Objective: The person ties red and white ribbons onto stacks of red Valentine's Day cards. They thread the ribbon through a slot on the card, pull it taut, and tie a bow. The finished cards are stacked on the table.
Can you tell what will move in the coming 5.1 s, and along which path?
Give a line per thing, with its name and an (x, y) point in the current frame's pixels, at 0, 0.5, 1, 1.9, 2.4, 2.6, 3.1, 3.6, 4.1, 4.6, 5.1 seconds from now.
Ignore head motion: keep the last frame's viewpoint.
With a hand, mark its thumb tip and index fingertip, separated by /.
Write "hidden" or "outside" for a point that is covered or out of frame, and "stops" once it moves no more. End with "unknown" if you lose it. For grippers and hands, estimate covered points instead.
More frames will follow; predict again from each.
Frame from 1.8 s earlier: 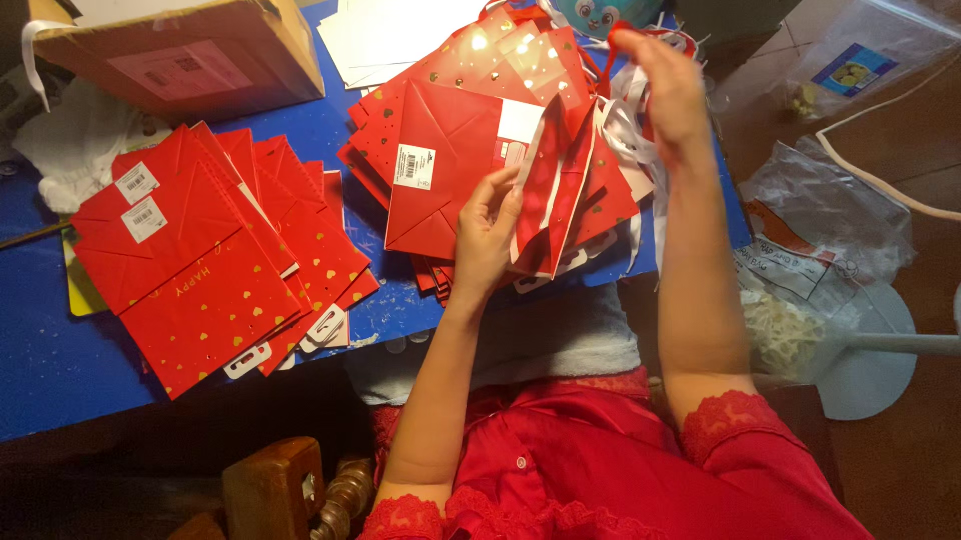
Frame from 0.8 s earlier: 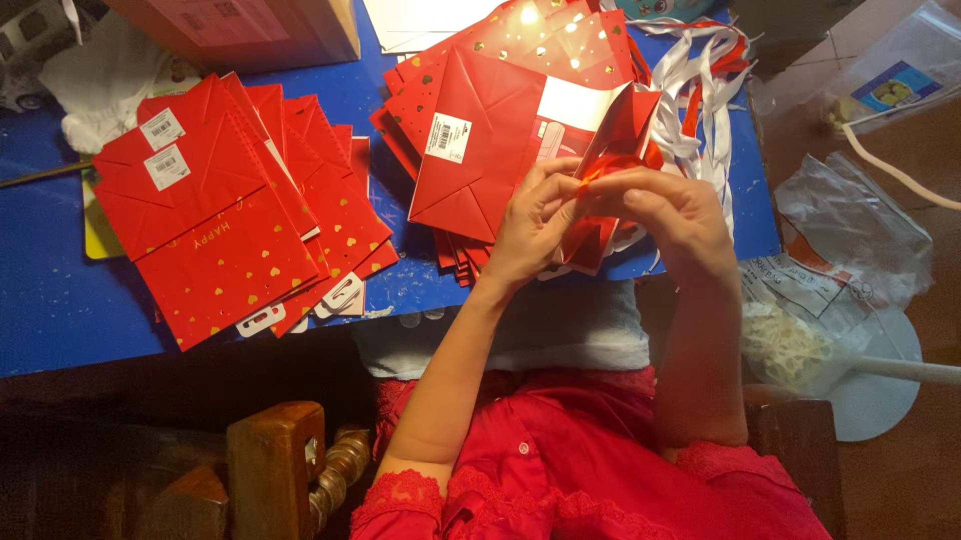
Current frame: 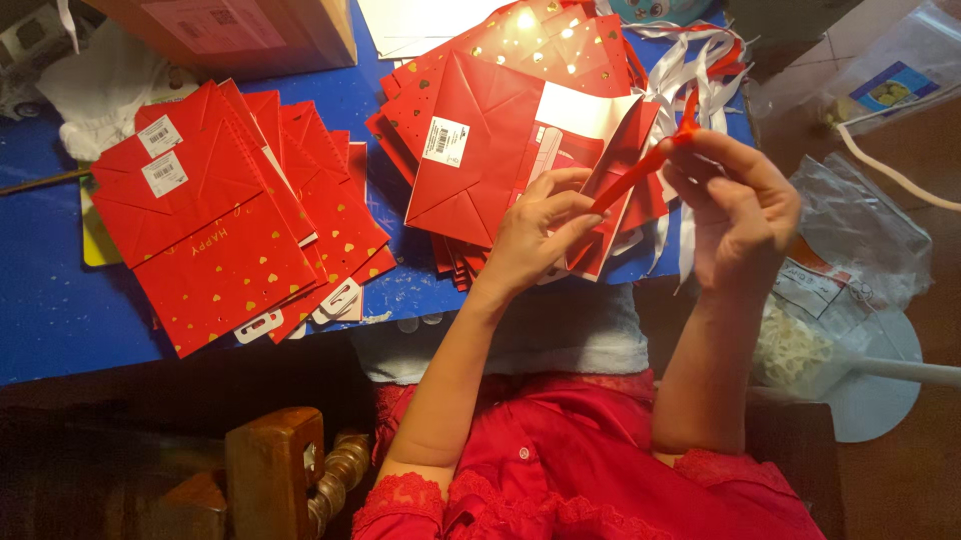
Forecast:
red and white "Packed with Love" gift bag: (521, 160) (525, 158) (527, 159) (530, 159) (532, 161) stops
red satin ribbon: (649, 162) (667, 136) (687, 171) (700, 183) (704, 195) (694, 199) (689, 202) (574, 198) (556, 192) (547, 186) (509, 170)
left hand: (595, 222)/(596, 210) (585, 214)/(594, 198) (582, 222)/(593, 199) (562, 202)/(574, 172) (571, 207)/(574, 205) (557, 186)/(557, 187) (585, 212)/(589, 202) (541, 173)/(548, 172) (582, 200)/(585, 198) (550, 179)/(555, 174) (539, 169)/(543, 161)
right hand: (721, 180)/(701, 131) (581, 209)/(579, 191) (587, 214)/(597, 195) (578, 219)/(587, 210) (596, 223)/(598, 220) (599, 221)/(600, 220) (603, 225)/(611, 225) (602, 225)/(610, 223) stops

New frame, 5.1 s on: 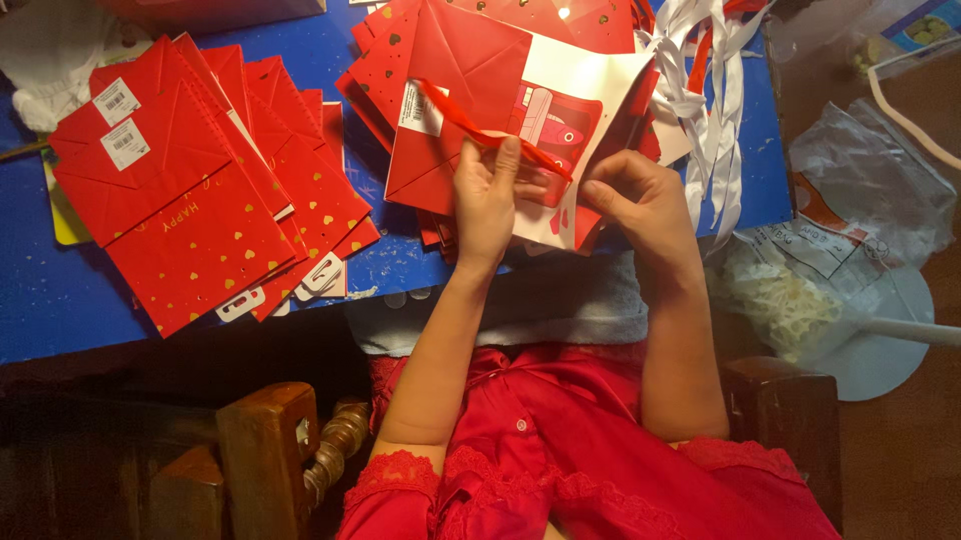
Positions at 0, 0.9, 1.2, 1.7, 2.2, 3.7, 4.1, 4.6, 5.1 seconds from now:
red and white "Packed with Love" gift bag: (515, 125) (513, 126) (515, 127) (522, 135) (526, 136) (529, 141) (532, 141) (528, 138) (522, 137)
red satin ribbon: (488, 138) (463, 137) (438, 174) (504, 228) (566, 240) (490, 208) (476, 257) (411, 226) (443, 193)
left hand: (515, 138)/(521, 129) (440, 133)/(449, 132) (310, 150)/(312, 134) (257, 158)/(261, 145) (556, 229)/(568, 203) (465, 212)/(471, 197) (406, 284)/(414, 267) (281, 254)/(275, 238) (296, 226)/(291, 199)
right hand: (585, 189)/(590, 186) (584, 187)/(593, 187) (584, 189)/(584, 186) (587, 191)/(582, 160) (594, 200)/(593, 148) (593, 206)/(590, 163) (595, 207)/(594, 163) (593, 201)/(587, 159) (587, 207)/(583, 166)

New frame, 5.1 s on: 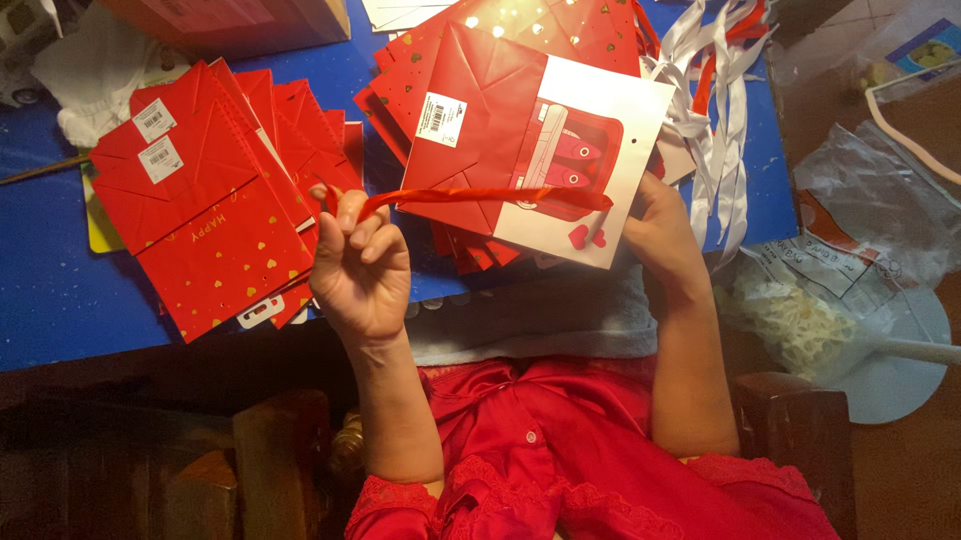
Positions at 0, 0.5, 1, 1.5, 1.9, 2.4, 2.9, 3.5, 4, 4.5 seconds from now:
red satin ribbon: (458, 195) (457, 194) (515, 200) (529, 214) (495, 276) (562, 238) (578, 230) (548, 220) (556, 205) (580, 211)
left hand: (321, 221)/(318, 195) (329, 207)/(326, 177) (428, 191)/(425, 177) (473, 200)/(502, 219) (330, 356)/(397, 373) (617, 151)/(622, 151) (637, 129)/(626, 113) (603, 117)/(599, 109) (590, 106)/(597, 111) (601, 120)/(598, 121)
right hand: (595, 210)/(592, 171) (593, 206)/(589, 169) (588, 207)/(586, 168) (591, 206)/(587, 162) (634, 199)/(613, 154) (650, 168)/(644, 128) (662, 154)/(665, 101) (620, 134)/(621, 121) (671, 117)/(662, 118) (641, 134)/(654, 111)

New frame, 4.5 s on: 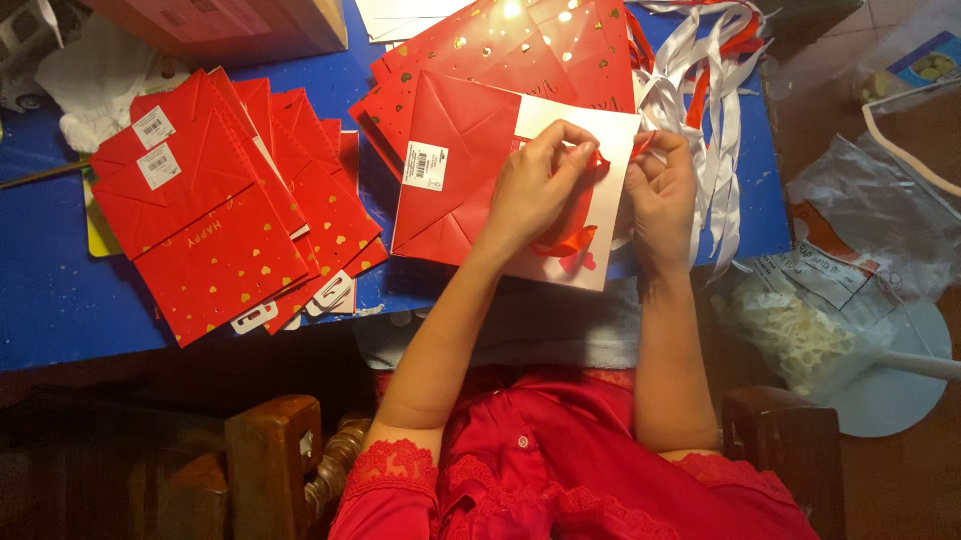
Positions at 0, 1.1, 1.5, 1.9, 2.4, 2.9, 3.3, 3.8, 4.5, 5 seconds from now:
red and white "Packed with Love" gift bag: (514, 179) (509, 174) (510, 174) (510, 175) (509, 176) (509, 176) (507, 176) (510, 178) (504, 185) (489, 201)
red satin ribbon: (568, 233) (553, 188) (552, 178) (552, 174) (546, 165) (549, 165) (559, 167) (579, 177) (670, 168) (453, 216)
left hand: (586, 148)/(584, 148) (563, 132)/(573, 141) (559, 131)/(570, 138) (554, 125)/(565, 130) (516, 113)/(544, 115) (535, 115)/(557, 120) (544, 122)/(561, 122) (546, 134)/(563, 131) (592, 207)/(590, 152) (525, 270)/(528, 209)
right hand: (625, 162)/(639, 140) (597, 158)/(603, 129) (636, 140)/(631, 134) (600, 151)/(602, 144) (618, 144)/(617, 144) (604, 152)/(604, 138) (611, 145)/(605, 135) (662, 140)/(634, 138) (684, 167)/(691, 153) (544, 263)/(542, 219)

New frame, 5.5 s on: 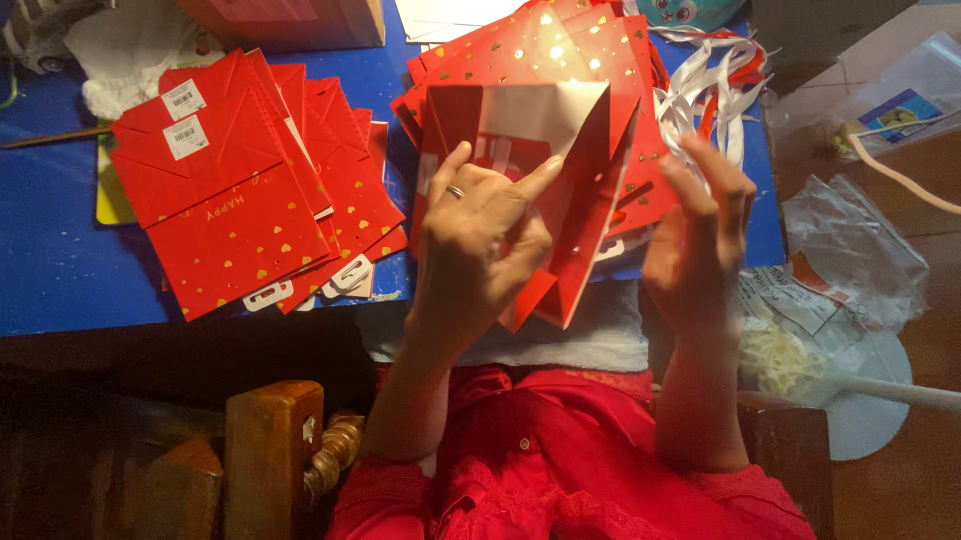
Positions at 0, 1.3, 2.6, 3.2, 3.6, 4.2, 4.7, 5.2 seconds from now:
red and white "Packed with Love" gift bag: (526, 192) (540, 116) (545, 113) (545, 113) (545, 113) (545, 113) (541, 120) (543, 132)
red satin ribbon: hidden (714, 123) (650, 165) (780, 183) (704, 191) (737, 235) (707, 285) (668, 275)
bunch of white ribbons: (709, 102) (699, 108) (685, 139) (723, 130) stops
left hand: (535, 222)/(556, 154) (594, 222)/(597, 180) (623, 225)/(629, 216) (724, 194)/(729, 172) (699, 201)/(714, 196) (709, 276)/(697, 268) (647, 190)/(632, 129) (593, 198)/(604, 171)
right hand: (677, 203)/(668, 157) (702, 105)/(719, 107) (669, 173)/(657, 155) (780, 199)/(784, 194) (704, 235)/(696, 223) (780, 211)/(764, 206) (752, 210)/(738, 198) (634, 194)/(639, 178)

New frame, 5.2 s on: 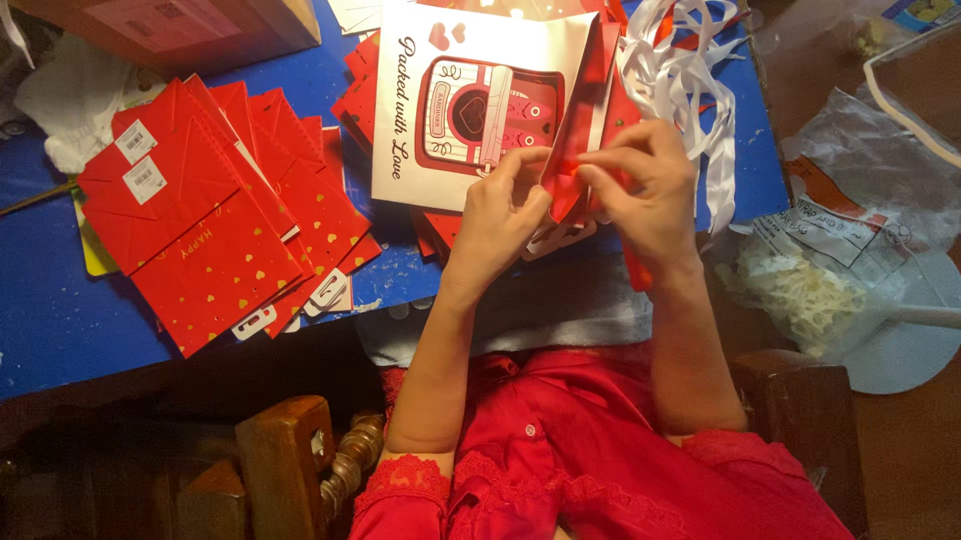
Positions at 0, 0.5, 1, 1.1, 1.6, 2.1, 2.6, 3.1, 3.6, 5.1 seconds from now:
red satin ribbon: (634, 258) (614, 270) (610, 264) (607, 262) (551, 158) (530, 154) (530, 151) (502, 143) (492, 140) (444, 148)
left hand: (541, 186)/(550, 154) (545, 180)/(544, 149) (538, 158)/(539, 154) (523, 155)/(523, 150) (555, 166)/(557, 152) (505, 144)/(514, 143) (562, 170)/(551, 165) (531, 154)/(535, 147) (527, 148)/(533, 150) (377, 140)/(391, 131)
right hand: (586, 174)/(587, 156) (569, 178)/(571, 165) (579, 174)/(578, 166) (580, 176)/(579, 169) (579, 178)/(582, 173) (577, 178)/(576, 174) (578, 179)/(574, 170) (578, 175)/(578, 169) (578, 181)/(578, 174) (581, 176)/(572, 162)

